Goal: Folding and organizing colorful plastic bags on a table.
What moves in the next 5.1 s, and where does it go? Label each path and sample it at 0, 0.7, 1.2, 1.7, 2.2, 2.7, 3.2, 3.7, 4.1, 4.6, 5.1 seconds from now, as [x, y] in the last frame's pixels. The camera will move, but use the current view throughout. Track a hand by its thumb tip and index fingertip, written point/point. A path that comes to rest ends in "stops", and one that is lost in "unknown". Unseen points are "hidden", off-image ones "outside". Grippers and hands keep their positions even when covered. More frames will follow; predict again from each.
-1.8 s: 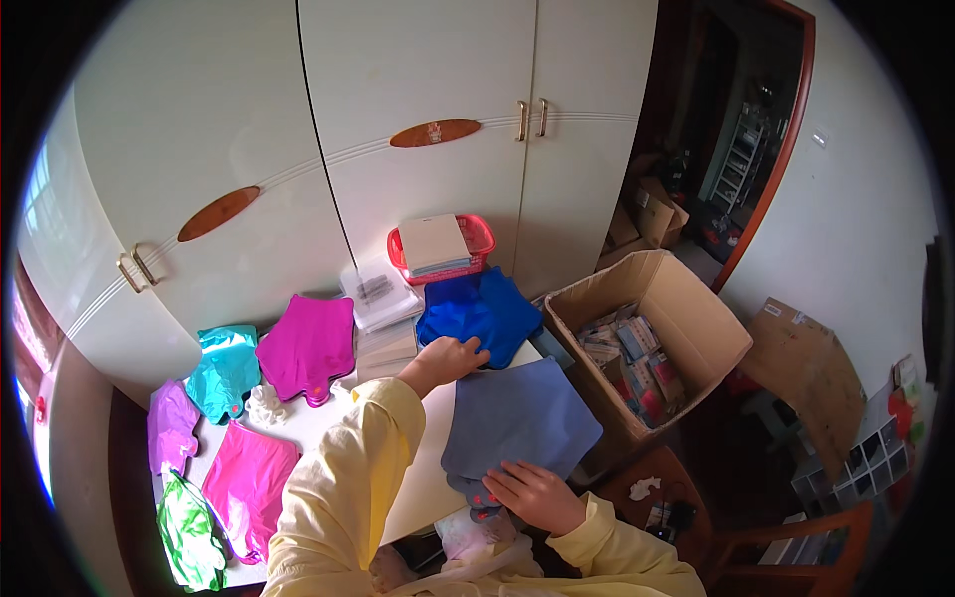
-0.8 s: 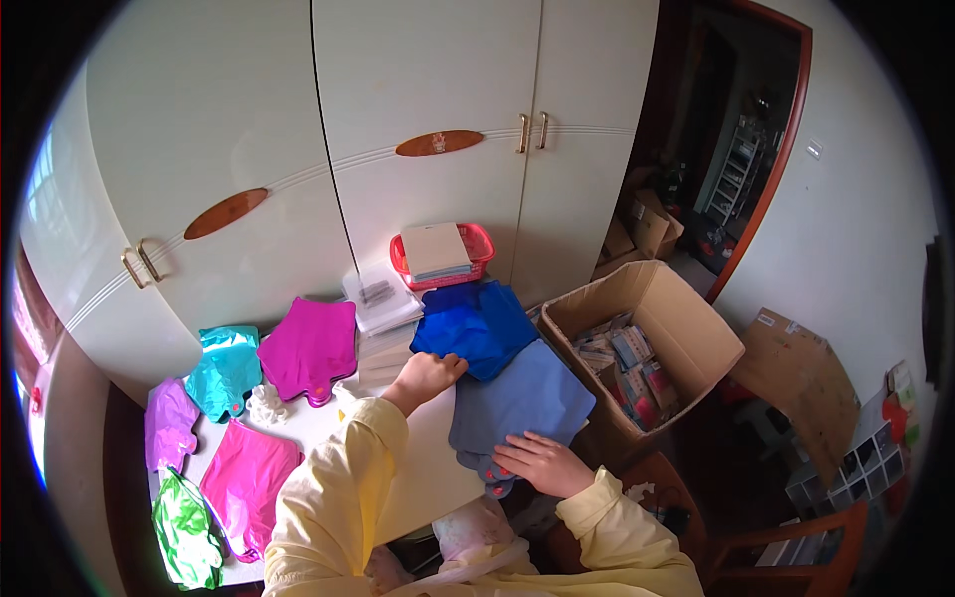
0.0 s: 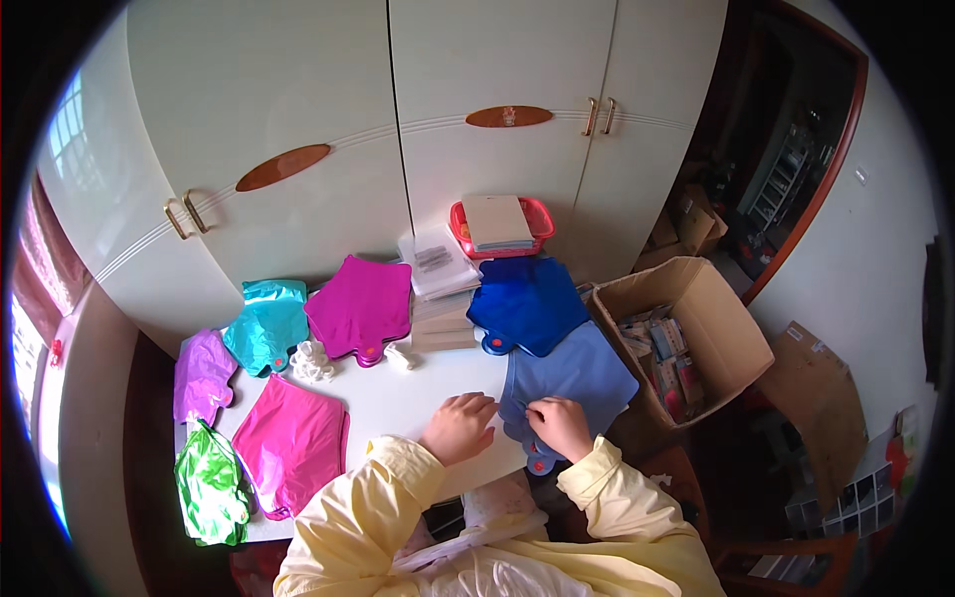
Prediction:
bunch of mixed-color star foil balloons, light blue on top: hidden hidden [580, 375] [676, 369] [539, 296] [525, 313] [527, 312] [527, 312] [526, 304] [523, 305] [520, 298]
left hand: [490, 430]/[497, 404] [531, 419]/[524, 396] [536, 411]/[526, 375] [548, 407]/[532, 359] [501, 386]/[491, 369] [463, 386]/[456, 386] [391, 376]/[391, 376] [402, 371]/[401, 370] [424, 372]/[424, 370] [429, 377]/[428, 373] [431, 378]/[430, 377]
right hand: [531, 411]/[534, 411] [537, 414]/[547, 412] [557, 432]/[555, 431] [745, 392]/[743, 388] [530, 333]/[523, 322] [495, 346]/[492, 343] [407, 362]/[410, 358] [467, 336]/[470, 312] [489, 330]/[496, 314] [489, 331]/[494, 320] [488, 320]/[493, 318]

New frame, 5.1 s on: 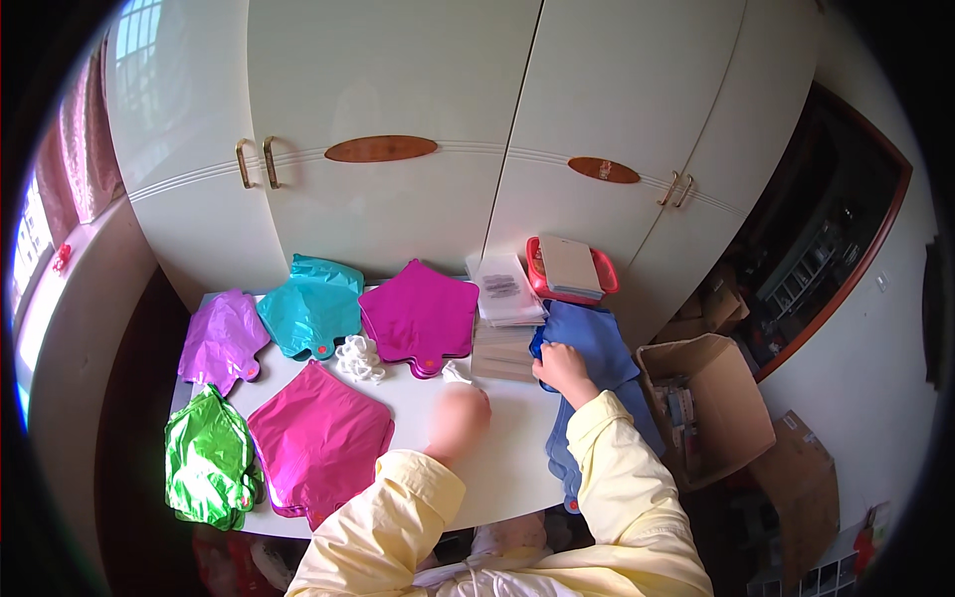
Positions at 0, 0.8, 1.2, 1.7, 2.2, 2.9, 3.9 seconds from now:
bunch of mixed-color star foil balloons, light blue on top: [588, 345] [596, 345] [594, 343] [707, 271] [446, 305] [435, 316] [471, 253]
left hand: [483, 403]/[481, 402] [542, 383]/[543, 364] [556, 388]/[552, 366] [552, 389]/[547, 362] [355, 362]/[347, 348] [379, 361]/[378, 349] [424, 368]/[425, 343]
right hand: [543, 358]/[547, 357] [554, 346]/[556, 352] [613, 334]/[608, 338] [686, 268]/[689, 262] [413, 334]/[415, 336] [397, 344]/[403, 338] [512, 244]/[511, 246]

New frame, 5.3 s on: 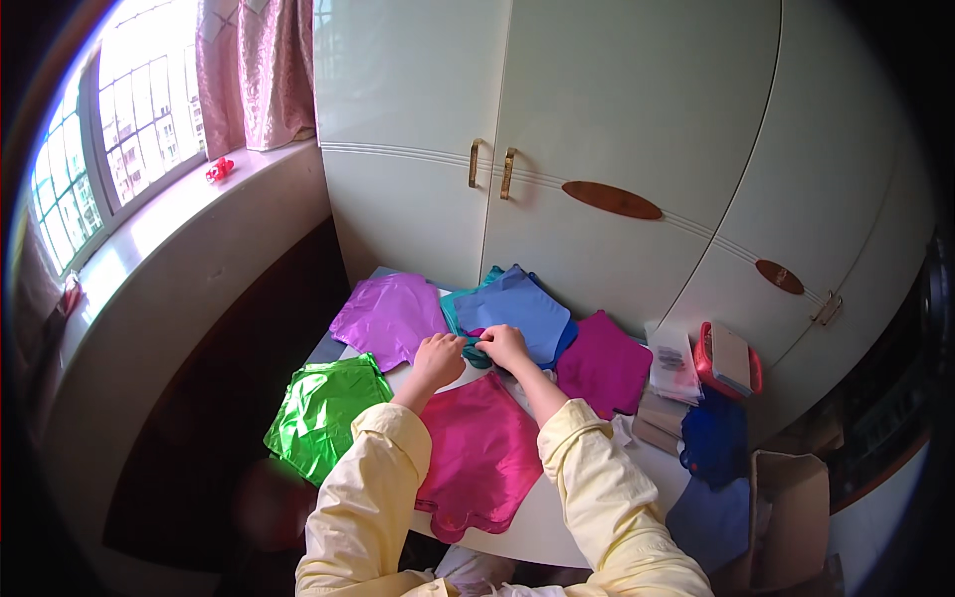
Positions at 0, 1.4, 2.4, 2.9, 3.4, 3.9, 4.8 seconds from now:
bunch of mixed-color star foil balloons, light blue on top: [515, 313] [419, 246] [420, 314] [421, 311] [418, 313] [423, 300] [384, 304]
left hand: [457, 358]/[462, 344] [417, 353]/[409, 342] [374, 364]/[371, 352] [382, 364]/[382, 348] [384, 358]/[382, 355] [390, 366]/[389, 343] [372, 365]/[368, 352]
right hand: [476, 343]/[482, 341] [424, 299]/[415, 295] [395, 353]/[398, 348] [392, 350]/[402, 346] [391, 348]/[401, 347] [414, 314]/[416, 318] [398, 347]/[396, 343]

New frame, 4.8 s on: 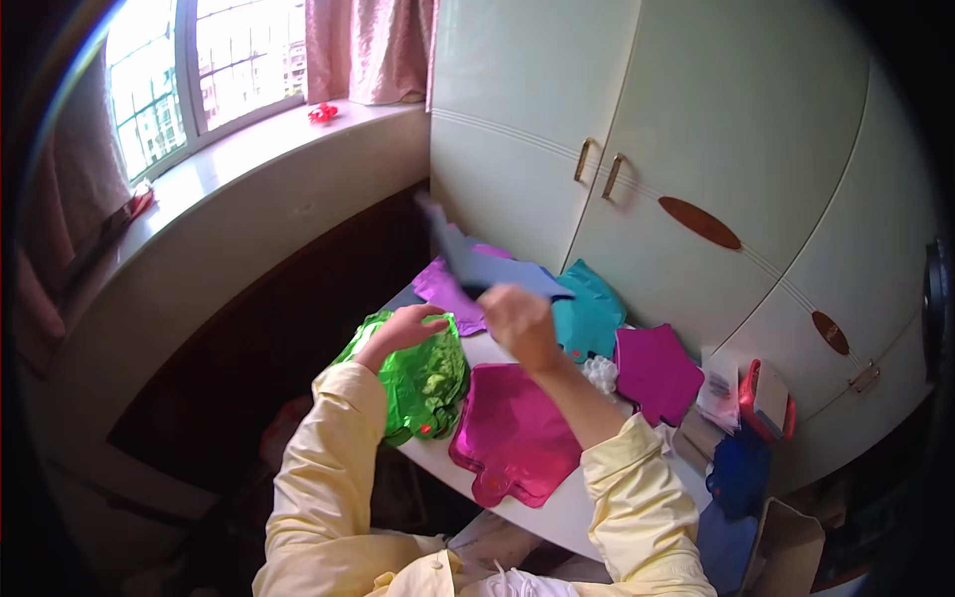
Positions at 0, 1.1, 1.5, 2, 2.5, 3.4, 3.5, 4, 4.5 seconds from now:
bunch of mixed-color star foil balloons, light blue on top: [485, 266] [403, 364] [403, 362] [402, 362] [403, 362] [469, 291] [514, 289] [560, 493] [551, 518]
left hand: [446, 324]/[442, 312] [346, 383]/[347, 369] [352, 417]/[353, 412] [366, 432]/[369, 422] [375, 430]/[375, 411] [386, 417]/[366, 380] [387, 418]/[368, 379] [486, 518]/[501, 496] [495, 545]/[507, 526]
right hand: [489, 308]/[489, 303] [387, 434]/[392, 430] [386, 413]/[389, 408] [383, 413]/[393, 407] [382, 412]/[394, 407] [520, 304]/[520, 302] [570, 295]/[570, 293] [525, 563]/[520, 554] [581, 555]/[622, 528]

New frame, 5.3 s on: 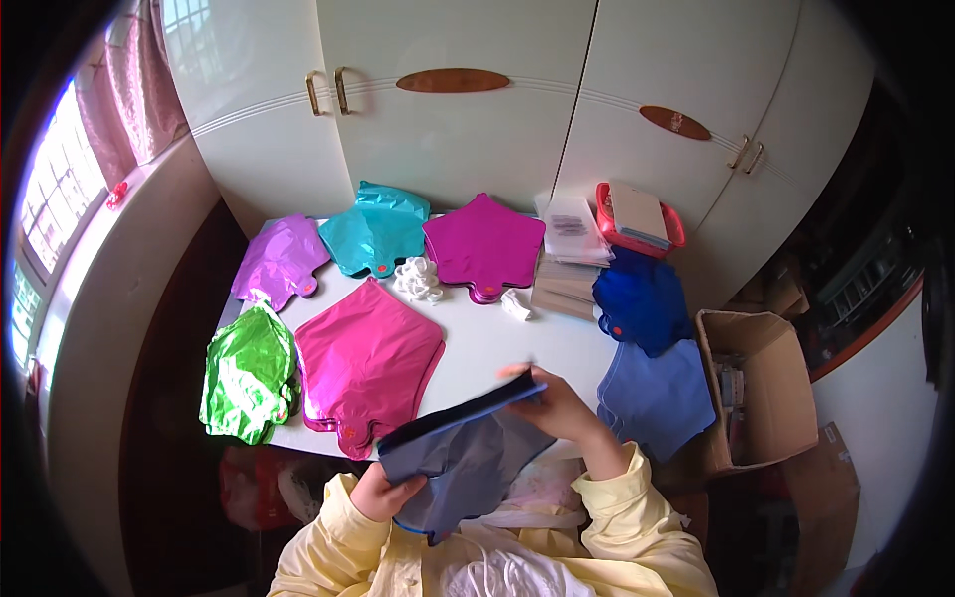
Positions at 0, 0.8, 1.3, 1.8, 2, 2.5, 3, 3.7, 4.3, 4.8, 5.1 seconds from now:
bunch of mixed-color star foil balloons, light blue on top: [463, 451] [489, 440] [497, 440] [501, 435] [504, 425] [503, 408] [500, 409] [498, 431] [493, 426] [495, 419] [497, 412]
left hand: [421, 483]/[429, 457] [476, 511]/[491, 512] [486, 512]/[497, 516] [493, 496]/[506, 505] [497, 482]/[510, 495] [499, 468]/[507, 485] [502, 474]/[504, 486] [486, 495]/[498, 502] [482, 477]/[510, 493] [495, 478]/[510, 488] [499, 474]/[500, 487]
right hand: [505, 406]/[502, 374] [498, 343]/[511, 345] [494, 352]/[519, 361] [509, 346]/[522, 350] [515, 338]/[525, 331] [486, 414]/[492, 382] [514, 378]/[531, 345] [502, 335]/[512, 344] [494, 339]/[505, 341] [501, 332]/[514, 334] [501, 330]/[510, 325]

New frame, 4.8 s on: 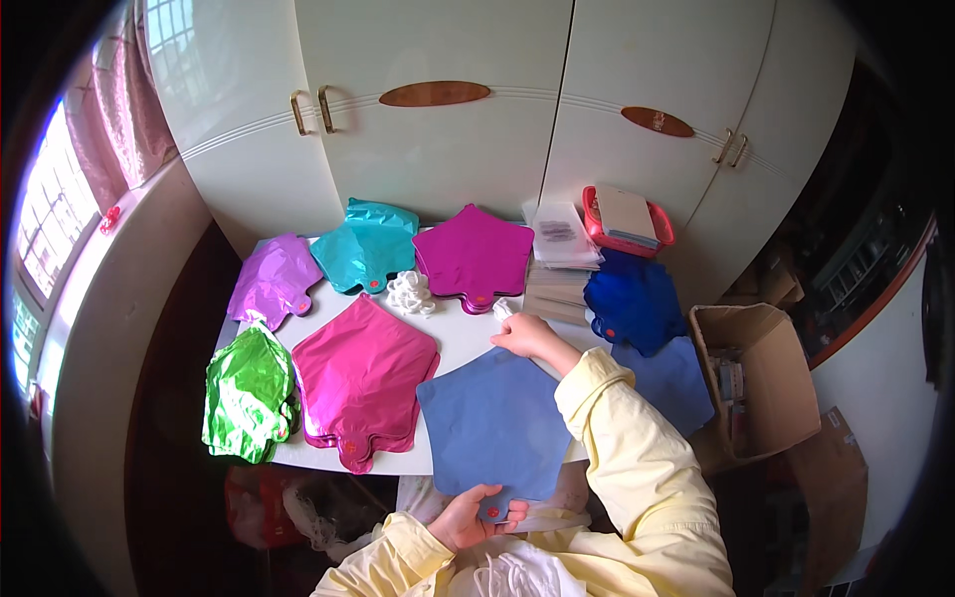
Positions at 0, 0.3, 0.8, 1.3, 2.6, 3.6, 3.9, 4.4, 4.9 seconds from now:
bunch of mixed-color star foil balloons, light blue on top: [494, 427] [495, 420] [497, 418] [507, 408] [502, 412] [509, 410] [514, 407] [527, 404] [526, 405]
left hand: [497, 485]/[512, 494] [501, 481]/[503, 494] [506, 481]/[513, 492] [504, 483]/[509, 492] [510, 469]/[516, 484] [464, 408]/[452, 411] [458, 398]/[438, 404] [496, 416]/[490, 409] [503, 419]/[500, 404]
right hand: [495, 340]/[508, 341] [494, 339]/[503, 333] [506, 346]/[508, 336] [514, 325]/[516, 319] [502, 360]/[510, 344] [491, 406]/[496, 369] [491, 405]/[484, 375] [496, 409]/[490, 381] [505, 389]/[514, 381]

